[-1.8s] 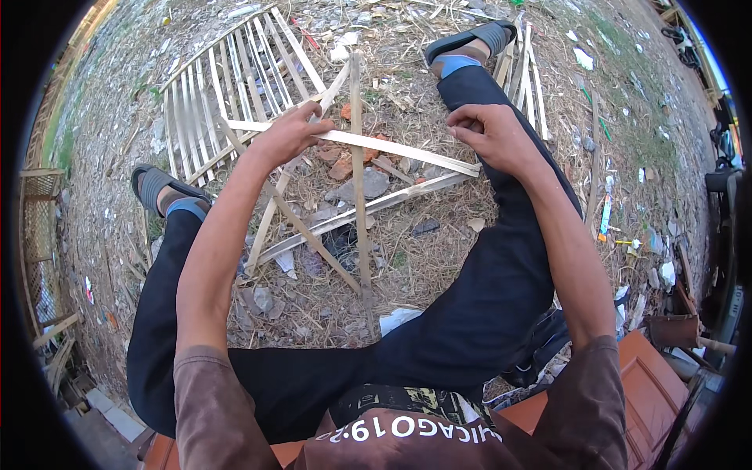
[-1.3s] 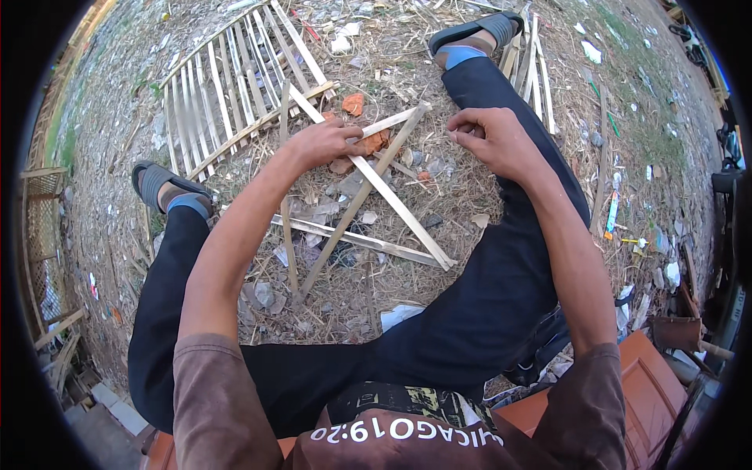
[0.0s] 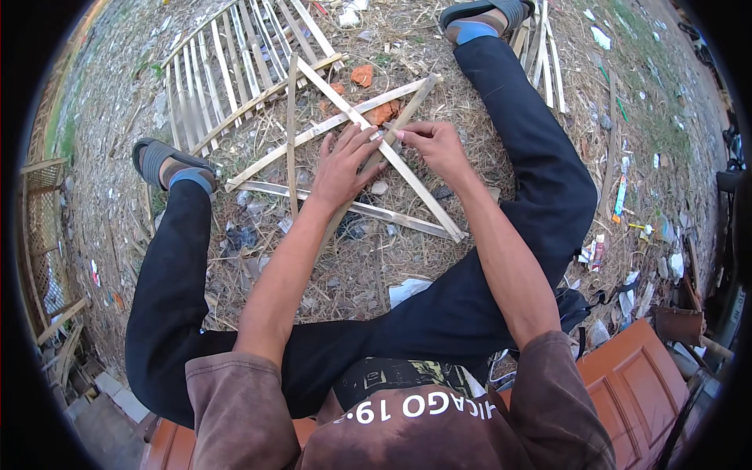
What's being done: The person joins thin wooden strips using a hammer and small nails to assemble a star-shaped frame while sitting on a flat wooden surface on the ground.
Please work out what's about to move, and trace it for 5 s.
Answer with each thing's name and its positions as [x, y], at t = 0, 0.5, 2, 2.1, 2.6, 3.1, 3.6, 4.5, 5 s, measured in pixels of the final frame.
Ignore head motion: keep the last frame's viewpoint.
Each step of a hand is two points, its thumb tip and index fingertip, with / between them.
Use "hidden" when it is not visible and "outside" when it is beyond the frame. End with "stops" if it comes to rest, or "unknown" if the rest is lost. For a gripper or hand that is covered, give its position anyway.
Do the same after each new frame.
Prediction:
claw hammer with yellow and black handle: hidden hidden hidden hidden hidden hidden hidden [413, 176] [430, 172]
small metal nail: [395, 133] [381, 137] [375, 148] [378, 145] [376, 144] [369, 147] [383, 148] stops
left hand: [381, 169]/[380, 139] [377, 166]/[377, 140] [374, 149]/[369, 144] [376, 146]/[371, 142] [373, 142]/[368, 139] [366, 145]/[361, 142] [379, 148]/[372, 143] [383, 151]/[378, 145] [382, 150]/[378, 145]
right hand: [397, 136]/[397, 132] [388, 139]/[391, 134] [608, 124]/[607, 105] [618, 154]/[613, 149] [518, 195]/[520, 190] [519, 201]/[517, 199] [543, 172]/[550, 167] [424, 234]/[430, 225] [426, 230]/[434, 220]

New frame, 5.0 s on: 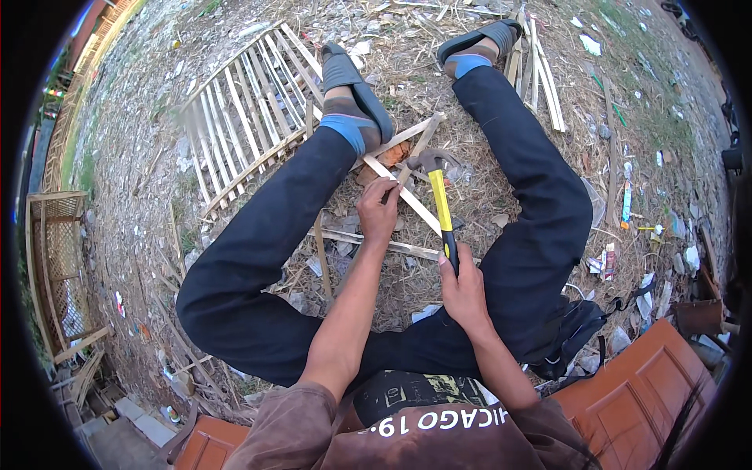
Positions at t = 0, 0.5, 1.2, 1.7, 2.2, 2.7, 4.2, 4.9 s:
claw hammer with yellow and black handle: [442, 207] [444, 208] [424, 215] [434, 211] [420, 218] [422, 211] [423, 206] [419, 215]

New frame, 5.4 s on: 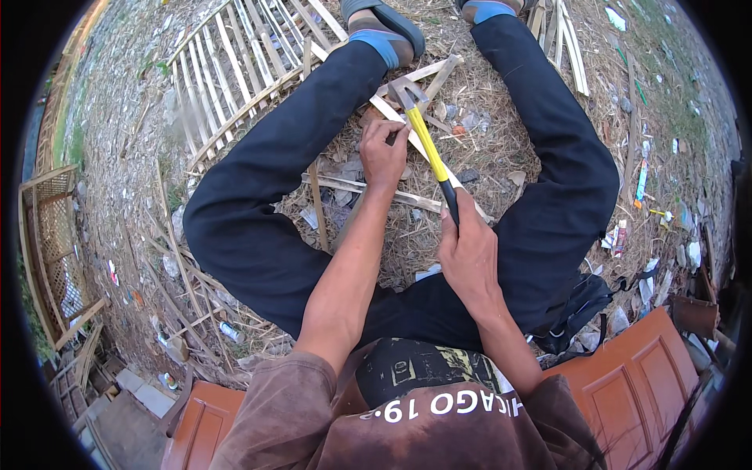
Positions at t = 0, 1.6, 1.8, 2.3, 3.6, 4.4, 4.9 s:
claw hammer with yellow and black handle: [430, 153] [457, 140] [442, 145] [440, 148] [436, 154] [433, 159] [476, 132]
left hand: [406, 129]/[401, 128] [422, 135]/[400, 111] [422, 147]/[402, 118] [421, 146]/[367, 105] [424, 144]/[387, 109] stops
right hand: [446, 216]/[456, 193] [466, 206]/[475, 182] [460, 208]/[468, 184] [452, 208]/[460, 180] [457, 207]/[464, 185] [456, 211]/[461, 189] [474, 200]/[480, 177]

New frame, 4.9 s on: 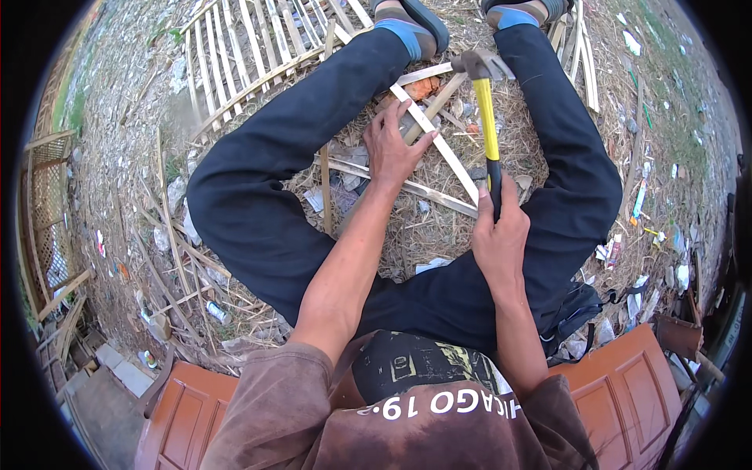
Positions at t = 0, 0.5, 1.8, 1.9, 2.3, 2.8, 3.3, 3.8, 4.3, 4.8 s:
star-shaped wooden strip frame: [381, 129] [381, 129] [381, 129] [381, 129] [377, 130] [377, 121] [360, 69] outside outside [339, 21]
claw hammer with yellow and black handle: [490, 132] [474, 135] [476, 147] [483, 152] [473, 147] [503, 148] [550, 161] [540, 139] [544, 80] [521, 98]
left hand: [433, 138]/[401, 100] [431, 138]/[397, 101] [427, 141]/[399, 104] [417, 145]/[394, 110] [397, 144]/[382, 138] [394, 144]/[382, 140] [378, 88]/[365, 73] [367, 9]/outside [361, 16]/outside [361, 41]/[358, 23]
right hand: [481, 198]/[489, 176] [474, 198]/[485, 173] [475, 206]/[484, 187] [477, 208]/[484, 189] [469, 203]/[474, 185] [480, 202]/[481, 184] [515, 215]/[512, 193] [510, 192]/[510, 174] [518, 134]/[515, 115] [501, 149]/[498, 132]

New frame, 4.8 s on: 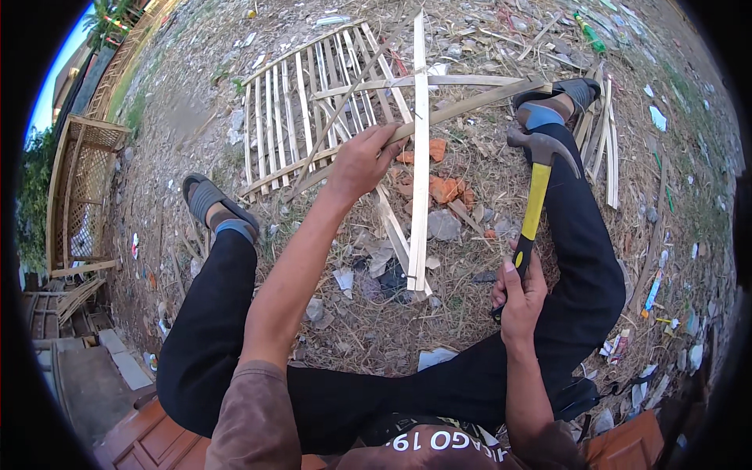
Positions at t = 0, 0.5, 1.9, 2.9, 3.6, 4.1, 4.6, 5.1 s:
star-shaped wooden strip frame: [378, 129] [408, 201] [421, 216] [418, 211] [420, 219] [425, 232] [439, 232] [443, 236]
claw hammer with yellow and black handle: [533, 211] [541, 219] [529, 222] [485, 203] [480, 205] [477, 212] [484, 212] [466, 219]
left hand: [398, 144]/[397, 126] [432, 220]/[431, 202] [373, 192]/[375, 169] [364, 180]/[367, 166] [379, 211]/[370, 190] [379, 219]/[373, 210] [403, 226]/[393, 219] [412, 230]/[400, 227]
right hand: [507, 261]/[509, 243] [512, 266]/[515, 250] [503, 269]/[505, 254] [483, 247]/[492, 235] [485, 253]/[493, 239] [493, 255]/[496, 238] [497, 258]/[502, 246] [474, 268]/[480, 254]

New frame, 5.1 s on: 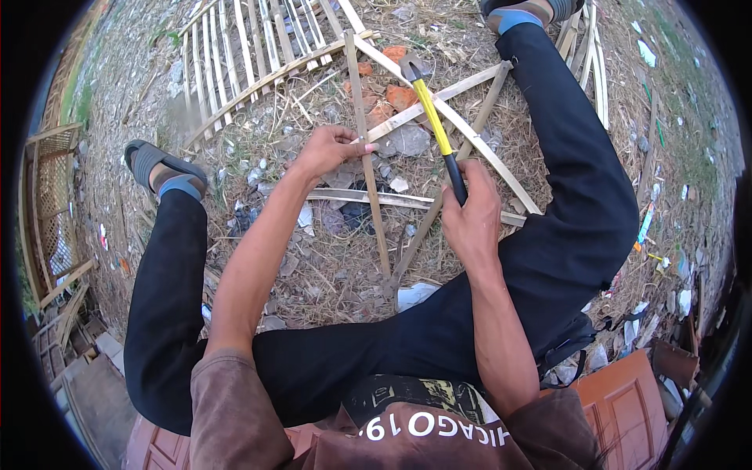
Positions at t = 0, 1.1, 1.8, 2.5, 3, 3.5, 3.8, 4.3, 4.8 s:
star-shaped wooden strip frame: [411, 153] [409, 150] [414, 148] [415, 147] [441, 147] [427, 154] [423, 150] [426, 161] [434, 158]
claw hammer with yellow and black handle: [437, 129] [405, 157] [388, 188] [407, 194] [388, 191] [444, 163] [446, 164] [424, 166] [419, 163]
left hand: [375, 150]/[361, 147] [372, 151]/[360, 149] [368, 151]/[370, 146] [369, 146]/[358, 142] [405, 142]/[391, 130] [389, 143]/[364, 131] [385, 139]/[373, 111] [390, 148]/[384, 117] [398, 150]/[391, 114]
right hand: [452, 186]/[457, 169] [419, 216]/[427, 202] [403, 246]/[411, 233] [415, 253]/[418, 243] [395, 248]/[403, 238] [427, 226]/[432, 219] [438, 220]/[448, 213] [426, 222]/[435, 214] [423, 215]/[431, 209]

